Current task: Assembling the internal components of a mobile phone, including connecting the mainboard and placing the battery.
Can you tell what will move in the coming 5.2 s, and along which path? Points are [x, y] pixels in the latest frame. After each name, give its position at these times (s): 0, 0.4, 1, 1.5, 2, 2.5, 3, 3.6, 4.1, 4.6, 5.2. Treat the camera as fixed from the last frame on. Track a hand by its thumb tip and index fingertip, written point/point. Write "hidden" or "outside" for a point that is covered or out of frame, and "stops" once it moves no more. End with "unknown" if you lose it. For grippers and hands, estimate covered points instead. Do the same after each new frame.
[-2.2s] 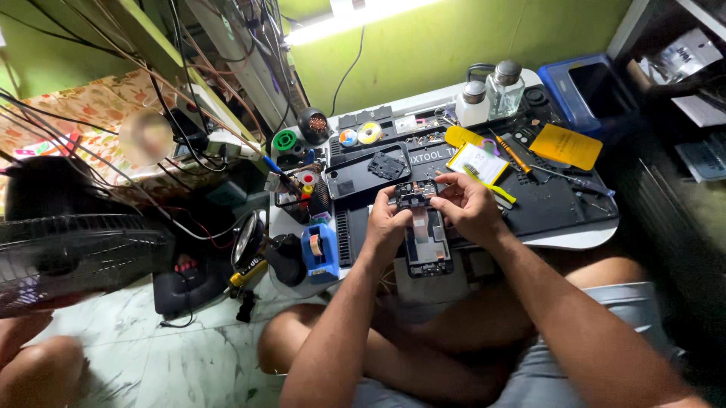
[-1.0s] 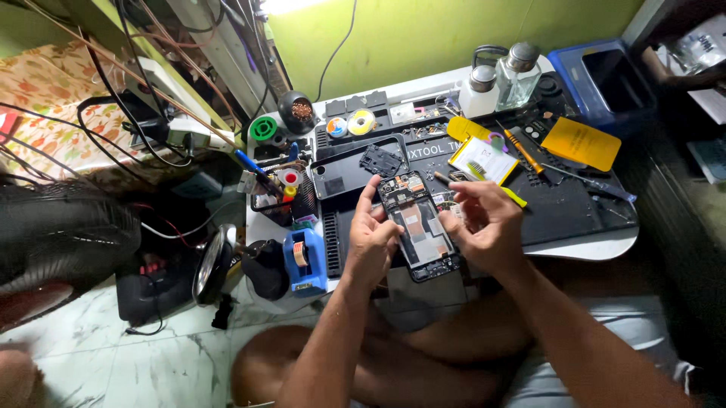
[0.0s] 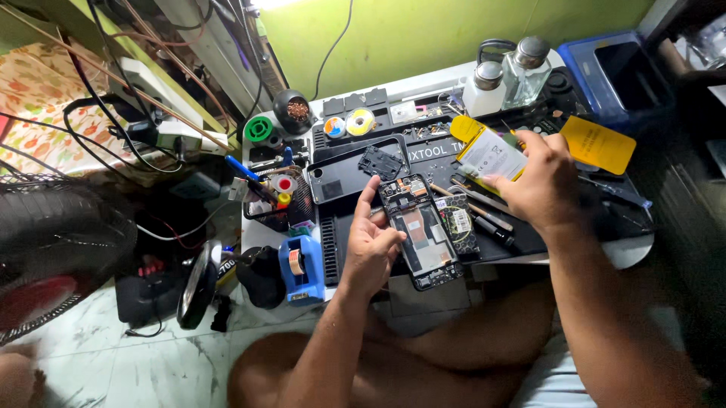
yellow-edged phone battery: [490, 160] [510, 142] [452, 211] [430, 233] [425, 229] [458, 199] [503, 196] [459, 203] [468, 206] [488, 186] [489, 183]
left hand: [403, 236]/[375, 180] [404, 235]/[406, 193] [402, 234]/[392, 184] [404, 233]/[391, 183] [405, 232]/[391, 182] [397, 233]/[386, 186] [396, 234]/[386, 185] [395, 238]/[388, 185] [398, 237]/[388, 184] [392, 236]/[384, 184] [387, 232]/[382, 184]
right hand: [490, 180]/[516, 137] [522, 145]/[532, 142] [447, 206]/[443, 200] [436, 224]/[433, 188] [435, 217]/[432, 190] [477, 190]/[471, 168] [495, 191]/[461, 190] [465, 201]/[456, 172] [465, 195]/[453, 180] [492, 191]/[505, 158] [451, 270]/[436, 245]

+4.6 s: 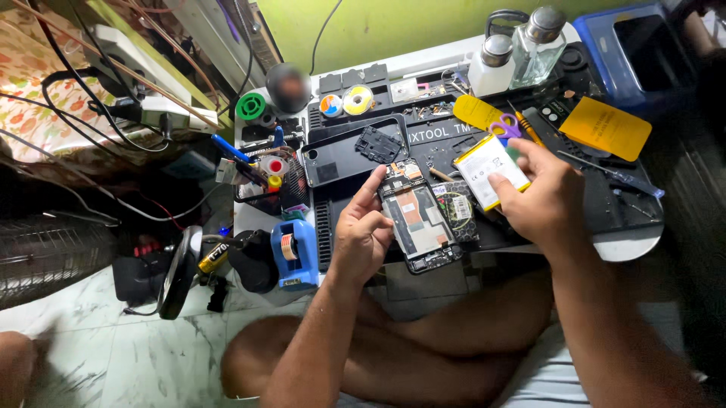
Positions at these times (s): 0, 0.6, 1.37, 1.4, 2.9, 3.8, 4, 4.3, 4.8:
yellow-edged phone battery: [491, 172] [492, 170] [492, 170] [492, 170] [493, 176] [492, 168] [447, 211] [430, 219] [428, 218]
left hand: [388, 223]/[381, 168] [382, 219]/[379, 168] [382, 221]/[382, 172] [383, 221]/[382, 173] [388, 221]/[382, 172] [397, 226]/[386, 168] [404, 230]/[384, 167] stops
right hand: [495, 177]/[511, 143] [448, 262]/[433, 235] [448, 250]/[434, 247] [447, 250]/[434, 247] [486, 185]/[520, 148] [509, 163]/[501, 151] [458, 202]/[453, 187] [441, 215]/[435, 196] [450, 207]/[440, 188]

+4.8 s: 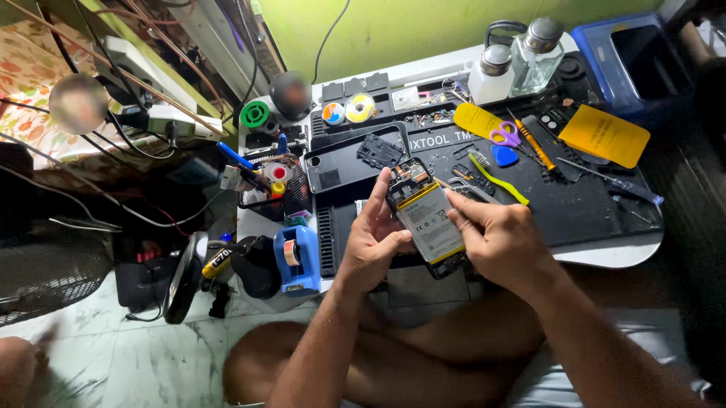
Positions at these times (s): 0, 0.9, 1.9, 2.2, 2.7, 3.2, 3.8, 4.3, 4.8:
open phone frame: [428, 220] [421, 213] [417, 210] [417, 210] [415, 210] stops
yellow-edged phone battery: [431, 223] [425, 219] [421, 214] [420, 215] stops
left hand: [411, 237]/[385, 173] [406, 234]/[378, 174] [402, 231]/[372, 175] [400, 231]/[370, 173] [403, 231]/[373, 175] [400, 230]/[368, 173] stops
right hand: [452, 212]/[442, 194] [443, 210]/[436, 189] [439, 215]/[438, 183] [440, 206]/[434, 180] [439, 217]/[431, 187] [442, 209]/[434, 184] [438, 211]/[430, 185] [439, 211]/[429, 183] [435, 216]/[423, 190]

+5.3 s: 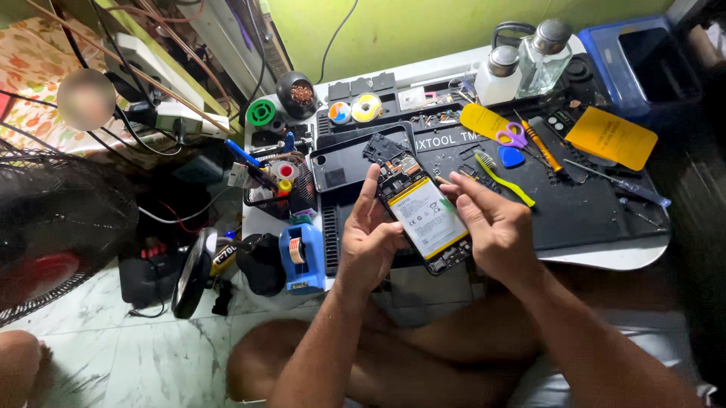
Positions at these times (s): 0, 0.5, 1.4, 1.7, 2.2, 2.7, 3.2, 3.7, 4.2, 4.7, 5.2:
open phone frame: [425, 215] [425, 229] [416, 257] [418, 257] [421, 259] [422, 260] [420, 259] [426, 247] [425, 223] [419, 219] [410, 212]
yellow-edged phone battery: [428, 219] [430, 236] [418, 267] [421, 267] [423, 269] [424, 271] [422, 271] [428, 254] [429, 230] [425, 226] [420, 220]
left hand: [400, 227]/[372, 171] [417, 229]/[370, 169] [415, 222]/[399, 196] [421, 224]/[398, 194] [424, 226]/[399, 195] [419, 225]/[400, 202] [423, 226]/[404, 200] [409, 230]/[390, 181] [411, 220]/[401, 181] [410, 219]/[392, 184] [405, 218]/[375, 190]
right hand: [459, 198]/[446, 176] [433, 238]/[429, 207] [432, 251]/[424, 231] [438, 251]/[427, 231] [441, 231]/[438, 204] [437, 227]/[437, 194] [433, 227]/[430, 198] [440, 227]/[431, 200] [444, 212]/[444, 176] [434, 218]/[439, 181] [410, 260]/[429, 191]

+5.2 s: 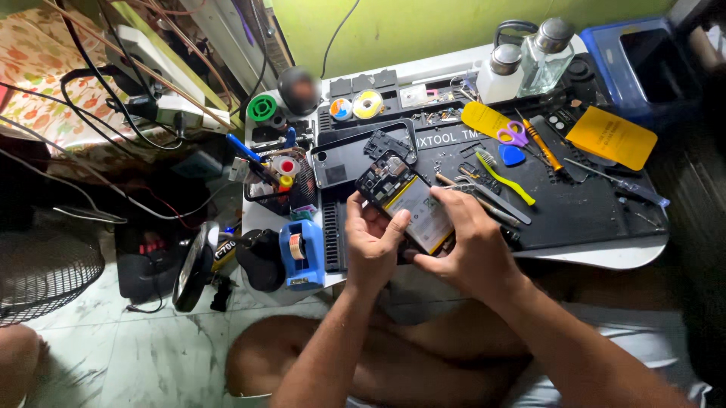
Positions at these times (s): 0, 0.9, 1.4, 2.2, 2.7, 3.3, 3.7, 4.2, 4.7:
open phone frame: [411, 207] [414, 222] stops
yellow-edged phone battery: [421, 215] [424, 222] [424, 221] [424, 228] [424, 228] [423, 224] [424, 223] [432, 223] [433, 224]
small black speaker cover: hidden hidden hidden [482, 170] [482, 170] [488, 159] [471, 202] [460, 213] [461, 215]
thin wooden stick tool: [467, 193] [467, 193] [496, 201] [464, 171] stops
yellow-green toothbrush: [506, 180] [506, 180] [506, 180] [503, 153] [509, 149] [489, 168] stops
left hand: [405, 214]/[376, 186] [416, 254]/[404, 185] [425, 254]/[408, 182] [428, 261]/[403, 181] [420, 261]/[395, 180] [424, 256]/[411, 198] [425, 256]/[412, 194] [427, 254]/[432, 199] [429, 256]/[436, 204]
right hand: [410, 256]/[430, 187] [485, 194]/[483, 174] [489, 213]/[489, 193] [500, 182]/[502, 172] [497, 184]/[501, 172] [501, 176]/[505, 164] [487, 200]/[480, 187] [472, 213]/[467, 191] [468, 211]/[463, 192]

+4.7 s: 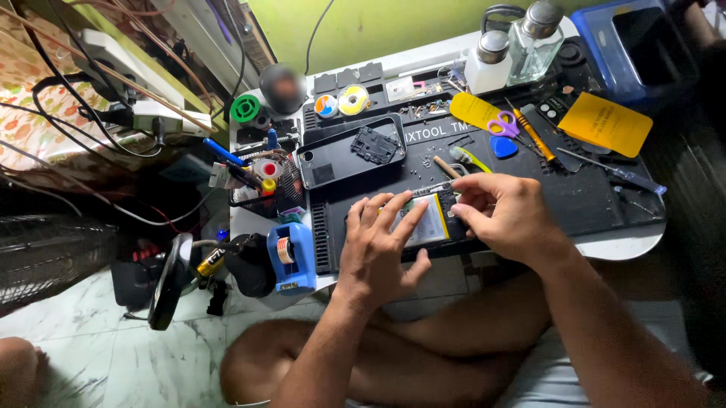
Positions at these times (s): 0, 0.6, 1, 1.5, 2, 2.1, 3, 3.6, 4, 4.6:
thin wooden stick tool: [449, 169] [449, 169] [449, 169] [449, 169] [449, 169] [449, 169] [449, 169] [449, 169] [475, 172] [493, 160]
left hand: [421, 255]/[426, 202] [433, 250]/[426, 197] [433, 249]/[431, 202] [431, 247]/[429, 203] [431, 249]/[429, 206] [431, 250]/[429, 206] [432, 254]/[434, 211] stops
right hand: [459, 208]/[453, 188] [463, 208]/[452, 185] [458, 236]/[442, 185] [453, 238]/[443, 181] [453, 237]/[443, 183] [452, 237]/[441, 184] [453, 224]/[444, 184] [482, 207]/[484, 189] [490, 199]/[495, 183] [513, 196]/[516, 182]

